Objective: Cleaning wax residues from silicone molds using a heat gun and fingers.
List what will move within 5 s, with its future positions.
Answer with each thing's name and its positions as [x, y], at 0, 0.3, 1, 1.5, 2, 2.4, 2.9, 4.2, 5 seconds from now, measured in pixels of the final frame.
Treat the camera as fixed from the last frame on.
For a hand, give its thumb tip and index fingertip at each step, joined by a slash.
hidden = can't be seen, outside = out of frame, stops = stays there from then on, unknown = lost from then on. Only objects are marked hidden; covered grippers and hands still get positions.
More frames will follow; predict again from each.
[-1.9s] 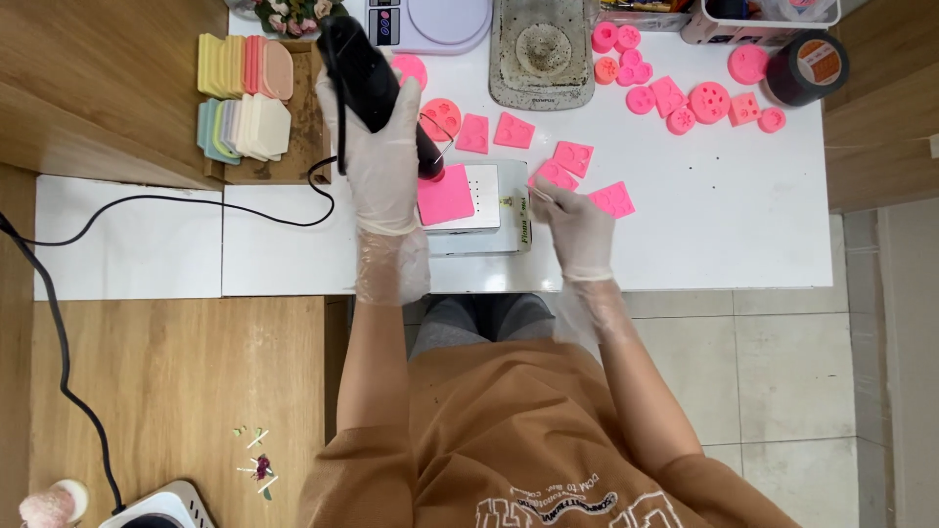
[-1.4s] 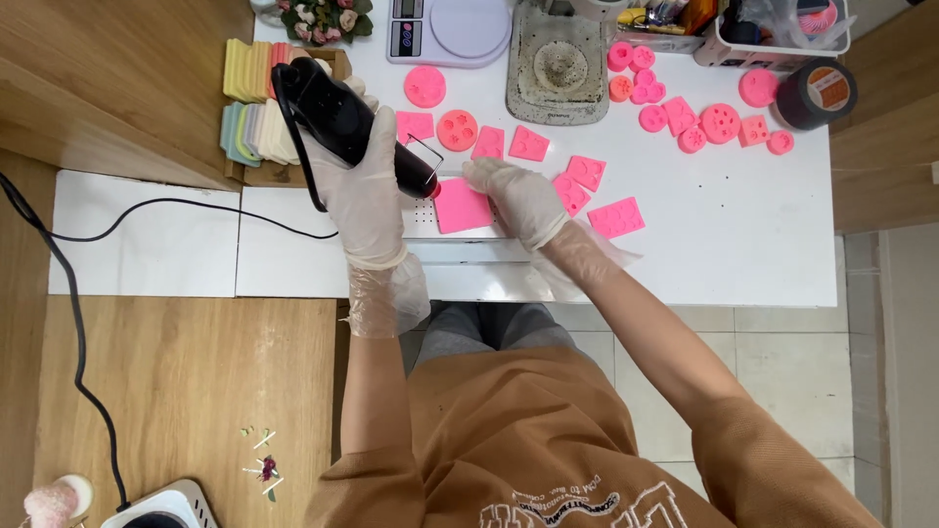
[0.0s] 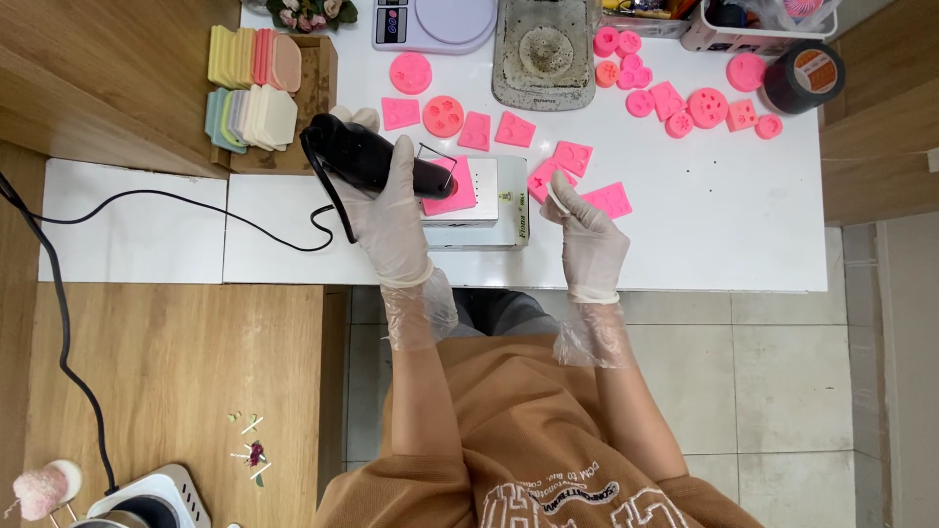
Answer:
black heat gun with red nozzle: [379, 160] [374, 159] [348, 168] [354, 168] [378, 161] [379, 156] [379, 154] [361, 167] [335, 176]
square pink silicone mold: [448, 186] [448, 186] [448, 186] [448, 186] [448, 186] [448, 186] [466, 178] [460, 186] [460, 186]
small white stick: [558, 198] [554, 200] [544, 202] [545, 201] [544, 203] [540, 202] hidden hidden [501, 180]
left hand: [410, 148]/[343, 118] [405, 145]/[341, 114] [373, 149]/[295, 125] [375, 150]/[305, 131] [403, 147]/[330, 121] [402, 141]/[332, 115] [401, 138]/[333, 116] [374, 148]/[319, 130] [348, 154]/[282, 139]
right hand: [564, 208]/[559, 181] [558, 202]/[556, 179] [549, 203]/[544, 180] [549, 199]/[545, 181] [550, 201]/[544, 182] [545, 201]/[540, 184] [499, 212]/[476, 182] [527, 210]/[499, 176] [498, 176]/[492, 169]

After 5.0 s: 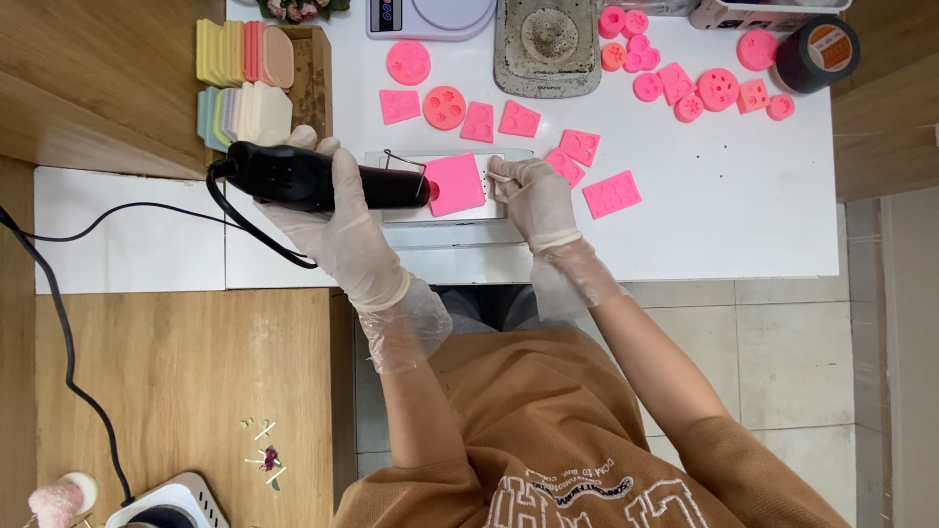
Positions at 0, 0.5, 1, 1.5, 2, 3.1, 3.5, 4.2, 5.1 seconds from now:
black heat gun with red nozzle: [332, 180] [306, 193] [299, 201] [301, 203] [305, 206] [302, 208] [296, 207] [292, 211] [309, 208]
small white stick: [499, 177] hidden hidden hidden hidden hidden hidden hidden [526, 193]
left hand: [344, 157]/[274, 143] [312, 173]/[238, 162] [308, 178]/[230, 165] [308, 182]/[234, 169] [308, 183]/[240, 172] [313, 186]/[242, 173] [304, 187]/[228, 177] [302, 187]/[228, 177] [310, 184]/[241, 172]
right hand: [496, 173]/[490, 166] [498, 173]/[498, 177] [533, 141]/[508, 146] [525, 164]/[533, 157] [457, 175]/[442, 162] [481, 149]/[472, 141] [446, 174]/[427, 163] [447, 216]/[432, 210] [517, 204]/[522, 173]

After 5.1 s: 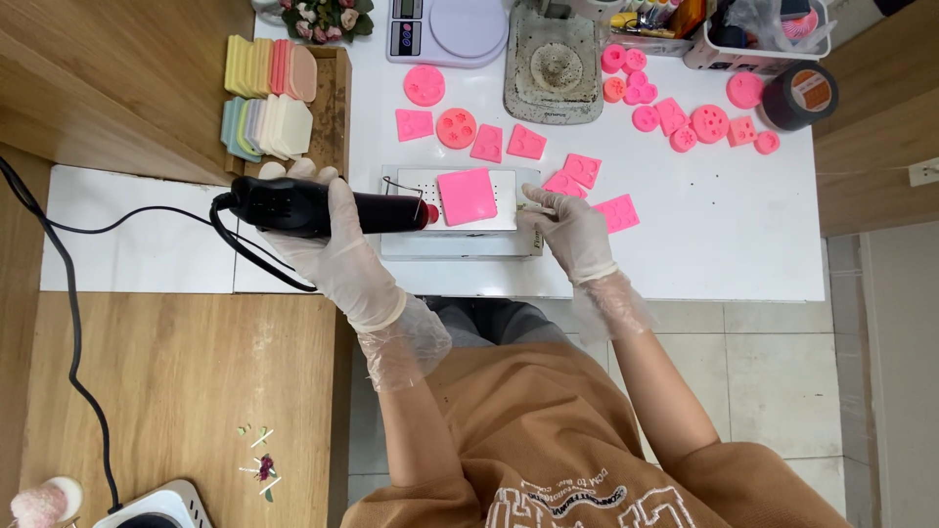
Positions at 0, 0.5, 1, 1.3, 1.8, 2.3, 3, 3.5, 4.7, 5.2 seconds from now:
black heat gun with red nozzle: [335, 210] [337, 211] [330, 216] [325, 228] [325, 222] [331, 218] [347, 223] [351, 224] stops
square pink silicone mold: [467, 197] [467, 197] [472, 197] [468, 169] [473, 163] [493, 199] [485, 190] [476, 194] stops
left hand: [338, 186]/[274, 173] [343, 189]/[276, 172] [318, 188]/[252, 182] [296, 201]/[233, 204] [299, 199]/[240, 198] [292, 203]/[270, 211] [305, 214]/[289, 222] [308, 215]/[292, 224] [310, 210]/[300, 222] [313, 209]/[300, 219]
right hand: [526, 218]/[531, 190] [515, 158]/[516, 169] [487, 233]/[481, 162] [475, 184]/[482, 154] [494, 171]/[491, 158] [496, 214]/[499, 197] [499, 207]/[498, 170] [498, 194]/[489, 161] [512, 208]/[512, 185] [511, 209]/[512, 187]

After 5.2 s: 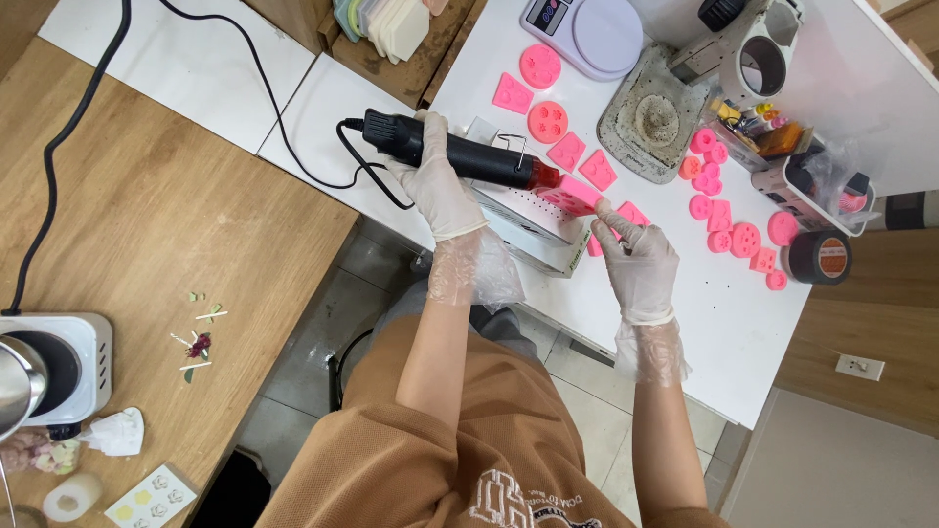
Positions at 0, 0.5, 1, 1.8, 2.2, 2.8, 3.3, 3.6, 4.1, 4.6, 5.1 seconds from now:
black heat gun with red nozzle: [459, 153] [455, 152] [452, 150] [456, 150] [453, 151] [436, 148] [352, 155] [284, 172] [264, 170] [258, 186] [255, 260]
square pink silicone mold: [571, 195] [571, 196] [569, 196] [569, 195] [569, 194] [579, 198] [590, 197] [590, 195] [584, 195] stops
left hand: [435, 118]/[405, 120] [436, 119]/[392, 122] [440, 120]/[401, 116] [438, 115]/[390, 123] [436, 116]/[382, 127] [420, 100]/[361, 96] [331, 93]/[275, 82] [266, 108]/[190, 110] [248, 102]/[152, 73] [295, 172]/[246, 119] [296, 199]/[267, 205]
right hand: [594, 227]/[605, 209] [593, 227]/[605, 209] [592, 228]/[604, 208] [593, 224]/[602, 203] [594, 224]/[605, 202] [577, 202]/[593, 171] [600, 207]/[617, 179] [607, 215]/[620, 188] [601, 217]/[614, 190] [568, 221]/[613, 164] [576, 205]/[585, 176]

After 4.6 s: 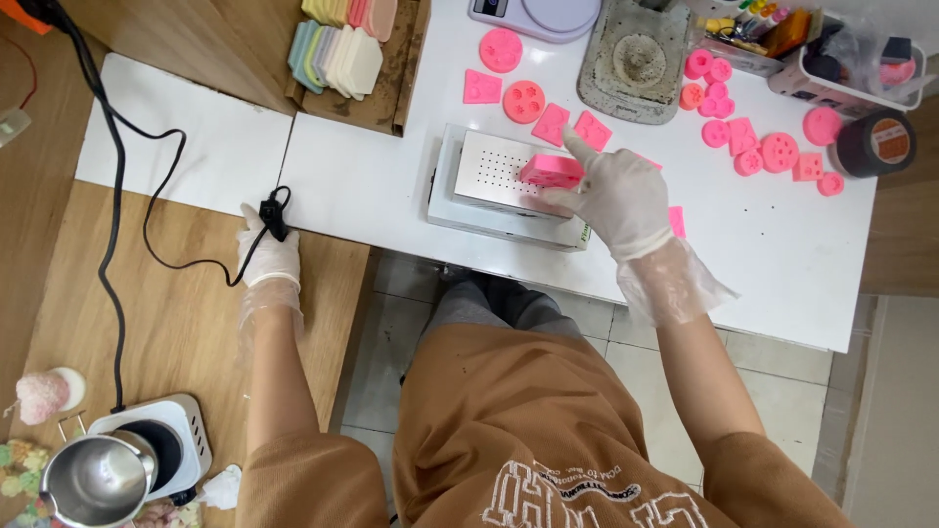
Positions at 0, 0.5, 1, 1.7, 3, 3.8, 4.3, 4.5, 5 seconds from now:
black heat gun with red nozzle: [271, 257] [286, 323] stops
small white stick: hidden hidden hidden hidden hidden [650, 199] [645, 212] [617, 216] hidden
left hand: [298, 234]/[243, 204] [302, 260]/[284, 271] [384, 280]/[375, 289] [546, 193]/[550, 166] [557, 192]/[555, 169] [548, 182]/[552, 122] [558, 176]/[550, 151] [545, 188]/[534, 165] [534, 188]/[524, 142]
right hand: [545, 201]/[570, 129] [541, 186]/[545, 153] [552, 190]/[549, 169] [563, 187]/[560, 156] [578, 189]/[573, 151] [646, 191]/[643, 173] [636, 212]/[639, 184] [596, 222]/[608, 185] [555, 187]/[576, 122]

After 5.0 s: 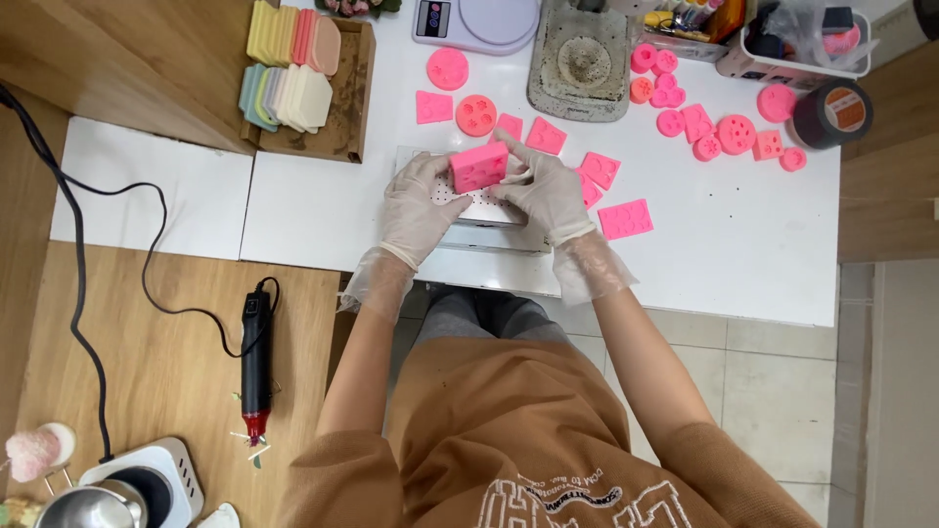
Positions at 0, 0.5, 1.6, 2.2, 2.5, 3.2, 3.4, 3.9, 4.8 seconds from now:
black heat gun with red nozzle: [257, 364] [257, 364] [257, 364] [257, 364] [257, 364] [257, 364] [257, 364] [257, 364] [239, 325]
square pink silicone mold: [478, 167] [522, 175] [607, 176] [542, 181] [515, 165] [537, 138] [532, 144] [440, 160] [443, 181]
left hand: [468, 201]/[451, 159] [425, 219]/[390, 160] [397, 281]/[391, 270] [392, 281]/[385, 270] [387, 280]/[381, 270] [329, 306]/[320, 301] [334, 308]/[325, 305] [327, 324]/[315, 329] [240, 295]/[171, 288]
right hand: [489, 197]/[501, 132] [537, 169]/[524, 163] [587, 214]/[584, 163] [561, 183]/[553, 169] [525, 174]/[531, 152] [549, 139]/[557, 122] [543, 142]/[555, 119] [449, 154]/[453, 138] [463, 186]/[454, 161]

